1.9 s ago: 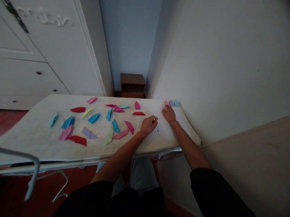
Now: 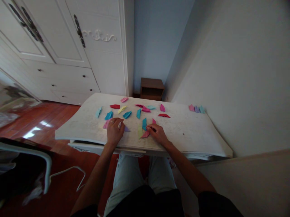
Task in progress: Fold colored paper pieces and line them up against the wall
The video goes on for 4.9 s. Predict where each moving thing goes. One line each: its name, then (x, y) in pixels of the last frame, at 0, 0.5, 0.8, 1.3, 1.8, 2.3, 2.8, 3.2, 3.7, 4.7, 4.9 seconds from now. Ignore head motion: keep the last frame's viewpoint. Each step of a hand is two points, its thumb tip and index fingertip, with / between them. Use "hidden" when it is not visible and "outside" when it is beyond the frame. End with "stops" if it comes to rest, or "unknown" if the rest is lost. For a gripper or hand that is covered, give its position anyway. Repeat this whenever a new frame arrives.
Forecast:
blue paper boat: (127, 115) (127, 115) (127, 115) (127, 115) (127, 115) (128, 115) (137, 114) (148, 120) (164, 119) (186, 107) (186, 107)
left hand: (122, 122)/(125, 121) (127, 125)/(129, 122) (151, 139)/(148, 129) (147, 130)/(145, 133) (124, 124)/(123, 118) (127, 118)/(128, 114) (132, 115)/(135, 115) (146, 118)/(144, 122) (165, 121)/(162, 121) (186, 108)/(184, 109) (186, 107)/(182, 109)
right hand: (147, 128)/(145, 129) (148, 128)/(146, 128) (148, 128)/(146, 129) (149, 127)/(147, 128) (150, 128)/(147, 128) (150, 127)/(148, 128) (151, 126)/(149, 127) (152, 124)/(149, 124) (169, 120)/(166, 122) (187, 124)/(183, 123) (187, 124)/(183, 123)

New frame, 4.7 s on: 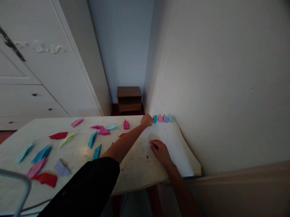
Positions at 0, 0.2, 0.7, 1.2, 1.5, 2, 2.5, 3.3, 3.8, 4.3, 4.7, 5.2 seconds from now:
magenta paper boat: (104, 132) (104, 132) (104, 132) (104, 132) (104, 132) (104, 132) (103, 134) (98, 144) (94, 163) (88, 164) (102, 158) (146, 126)
left hand: (155, 120)/(153, 122) (154, 120)/(151, 121) (156, 122)/(156, 122) (154, 124)/(155, 119) (150, 139)/(149, 141) (105, 175)/(100, 185) (98, 174)/(92, 185) (97, 174)/(92, 185) (93, 169)/(98, 161) (82, 172)/(89, 180) (87, 173)/(95, 176) (92, 172)/(98, 175)
right hand: (151, 144)/(148, 143) (151, 144)/(148, 143) (151, 144)/(148, 143) (151, 143)/(149, 143) (151, 144)/(149, 144) (120, 142)/(121, 139) (106, 134)/(106, 134) (102, 144)/(104, 142) (101, 162)/(106, 147) (90, 167)/(97, 159) (106, 158)/(110, 152) (145, 122)/(147, 124)

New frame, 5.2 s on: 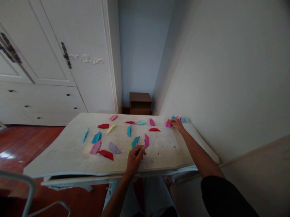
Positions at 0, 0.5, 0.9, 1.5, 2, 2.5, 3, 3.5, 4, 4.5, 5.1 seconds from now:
pink paper boat: (96, 148) (96, 148) (96, 148) (96, 148) (96, 148) (96, 148) (96, 148) (95, 147) (94, 148) (107, 154) (130, 154)
left hand: (145, 147)/(146, 151) (147, 151)/(149, 153) (164, 148)/(165, 150) (166, 147)/(167, 149) (166, 147)/(167, 150) (160, 148)/(162, 149) (121, 143)/(123, 142) (95, 151)/(92, 146) (95, 151)/(92, 146) (105, 156)/(103, 153) (129, 155)/(127, 156)
right hand: (168, 120)/(169, 122) (165, 128)/(164, 126) (164, 125)/(164, 122) (166, 124)/(166, 122) (164, 129)/(161, 129) (161, 138)/(159, 140) (161, 141)/(159, 140) (161, 142)/(159, 140) (160, 142)/(158, 141) (115, 156)/(112, 152) (134, 152)/(131, 151)

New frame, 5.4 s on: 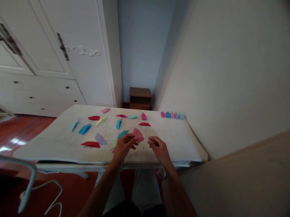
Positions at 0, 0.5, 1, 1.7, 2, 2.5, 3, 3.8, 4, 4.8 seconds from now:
pink paper boat: (138, 135) (180, 125) (182, 124) stops
left hand: (138, 138)/(135, 138) (181, 124)/(179, 125) (183, 121)/(180, 119) (185, 125)/(186, 124) (186, 126)/(187, 123) (178, 131)/(181, 128) (141, 138)/(144, 138) (114, 155)/(117, 153) (113, 159)/(115, 158) (114, 159)/(115, 159)
right hand: (149, 141)/(148, 139) (181, 139)/(178, 138) (178, 139)/(175, 138) (179, 136)/(176, 136) (179, 137)/(176, 136) (180, 137)/(177, 137) (147, 135)/(146, 134) (117, 145)/(116, 137) (106, 140)/(105, 135) (95, 140)/(96, 142)

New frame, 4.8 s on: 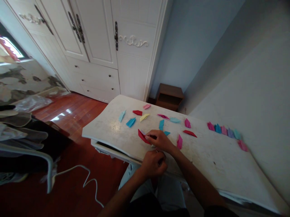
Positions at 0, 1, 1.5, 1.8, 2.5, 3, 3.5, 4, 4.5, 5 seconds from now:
red paper boat: (138, 113) (137, 112) (136, 114) (144, 113) (190, 143) (225, 144) (233, 143) (233, 139) (235, 139) (237, 140)
left hand: (162, 164)/(163, 164) (162, 162)/(164, 161) (162, 160)/(164, 160) (160, 159)/(163, 159) (189, 142)/(183, 143) (224, 146)/(222, 146) (227, 149)/(229, 151) (228, 152)/(229, 154) stops
right hand: (145, 137)/(145, 139) (140, 113)/(138, 112) (139, 115)/(138, 113) (145, 116)/(146, 115) (194, 148)/(192, 144) (231, 148)/(223, 145) (238, 144)/(233, 143) (231, 144)/(228, 139) (231, 144)/(230, 140) (231, 144)/(233, 138)

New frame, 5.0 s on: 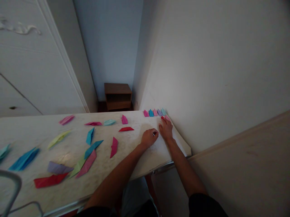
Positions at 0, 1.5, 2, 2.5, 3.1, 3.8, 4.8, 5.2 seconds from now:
pale blue paper boat: (110, 122) (111, 122) (112, 129) (129, 139) (134, 141) (157, 125) (160, 120) (160, 120)
left hand: (157, 134)/(159, 134) (109, 126)/(110, 121) (117, 134)/(113, 129) (136, 142)/(131, 143) (136, 145)/(134, 141) (158, 123)/(156, 125) (160, 124)/(158, 120) (160, 123)/(159, 119)
right hand: (160, 124)/(161, 118) (133, 144)/(129, 143) (133, 143)/(130, 141) (135, 145)/(133, 147) (138, 144)/(136, 145) (158, 135)/(155, 135) stops

